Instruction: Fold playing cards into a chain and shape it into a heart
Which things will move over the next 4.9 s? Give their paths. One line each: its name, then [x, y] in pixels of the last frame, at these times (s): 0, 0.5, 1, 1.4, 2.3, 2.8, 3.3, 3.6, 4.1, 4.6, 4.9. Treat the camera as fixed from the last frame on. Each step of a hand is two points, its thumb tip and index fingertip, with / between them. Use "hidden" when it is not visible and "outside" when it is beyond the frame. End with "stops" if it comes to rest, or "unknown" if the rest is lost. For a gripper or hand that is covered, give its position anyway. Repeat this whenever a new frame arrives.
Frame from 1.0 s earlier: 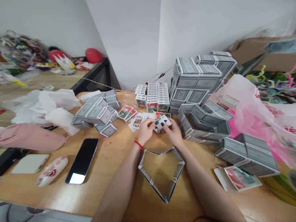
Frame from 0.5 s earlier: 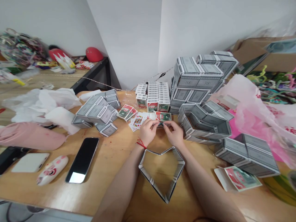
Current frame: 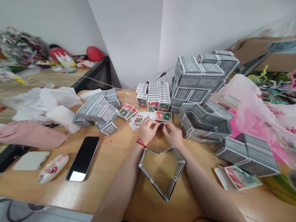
two of clubs playing card: [160, 125] [161, 125] [163, 124] [161, 125] [161, 123] [157, 123] [157, 124] [157, 124] [156, 123] [154, 125] [153, 125]
left hand: [159, 124]/[157, 126] [161, 124]/[157, 126] [159, 125]/[160, 124] [156, 125]/[158, 124] [154, 124]/[154, 116] [152, 121]/[152, 117] [153, 119]/[155, 118] [152, 119]/[155, 122] [151, 119]/[152, 116] [149, 120]/[151, 121] [147, 121]/[149, 121]
right hand: [164, 127]/[162, 124] [165, 128]/[162, 123] [169, 127]/[164, 123] [169, 128]/[164, 124] [170, 124]/[166, 121] [163, 124]/[164, 125] [161, 126]/[162, 126] [161, 126]/[163, 126] [160, 126]/[162, 127] [157, 129]/[159, 130] [156, 129]/[158, 131]

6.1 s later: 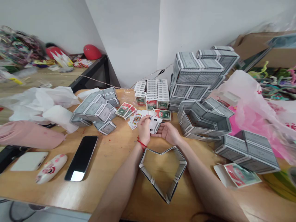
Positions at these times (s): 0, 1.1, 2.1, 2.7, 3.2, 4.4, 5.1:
two of clubs playing card: [154, 125] [159, 125] [161, 126] [161, 127] [160, 129] [158, 126] [158, 126]
left hand: [149, 120]/[151, 117] [155, 122]/[156, 118] [156, 122]/[159, 116] [155, 123]/[159, 122] [154, 123]/[158, 124] [155, 121]/[157, 122] [157, 120]/[159, 121]
right hand: [162, 125]/[156, 124] [163, 123]/[162, 119] [166, 123]/[164, 119] [167, 124]/[165, 122] [165, 125]/[164, 124] stops

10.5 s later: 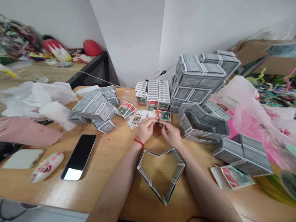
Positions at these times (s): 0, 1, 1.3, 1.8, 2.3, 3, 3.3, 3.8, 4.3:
left hand: [154, 123]/[158, 122] [154, 124]/[159, 122] [156, 124]/[160, 123] [159, 124]/[160, 125] [157, 122]/[159, 123] [155, 123]/[159, 123] [152, 124]/[158, 123] [153, 122]/[156, 117] [153, 120]/[153, 119]
right hand: [163, 128]/[159, 122] [166, 125]/[162, 124] [167, 124]/[163, 124] [166, 125]/[163, 125] [166, 126]/[163, 125] [165, 127]/[161, 125] [165, 127]/[162, 126] [168, 123]/[165, 121] [163, 124]/[163, 121]

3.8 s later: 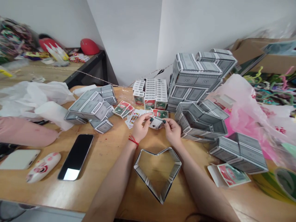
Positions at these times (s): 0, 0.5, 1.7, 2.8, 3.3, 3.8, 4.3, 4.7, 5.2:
left hand: [150, 121]/[153, 117] [151, 119]/[150, 118] [150, 119]/[153, 119] [151, 122]/[154, 120] [153, 122]/[155, 120] [153, 122]/[155, 122] [154, 120]/[156, 122] [155, 120]/[155, 124] [155, 122]/[155, 126]
right hand: [165, 122]/[162, 121] [161, 123]/[161, 120] [159, 124]/[159, 120] [161, 123]/[159, 119] [163, 123]/[161, 121] [164, 124]/[161, 123] [163, 125]/[161, 123] [160, 127]/[159, 126] [158, 125]/[159, 128]

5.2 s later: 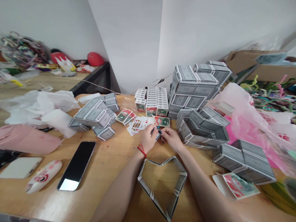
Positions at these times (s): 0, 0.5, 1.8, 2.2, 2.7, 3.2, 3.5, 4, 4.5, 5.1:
right hand: [160, 132]/[161, 135] [160, 131]/[161, 134] [168, 131]/[163, 129] [165, 131]/[163, 129] [163, 134]/[159, 129] [164, 132]/[161, 129] [165, 130]/[162, 129] [165, 131]/[162, 128] [164, 131]/[163, 129] [163, 131]/[163, 130]

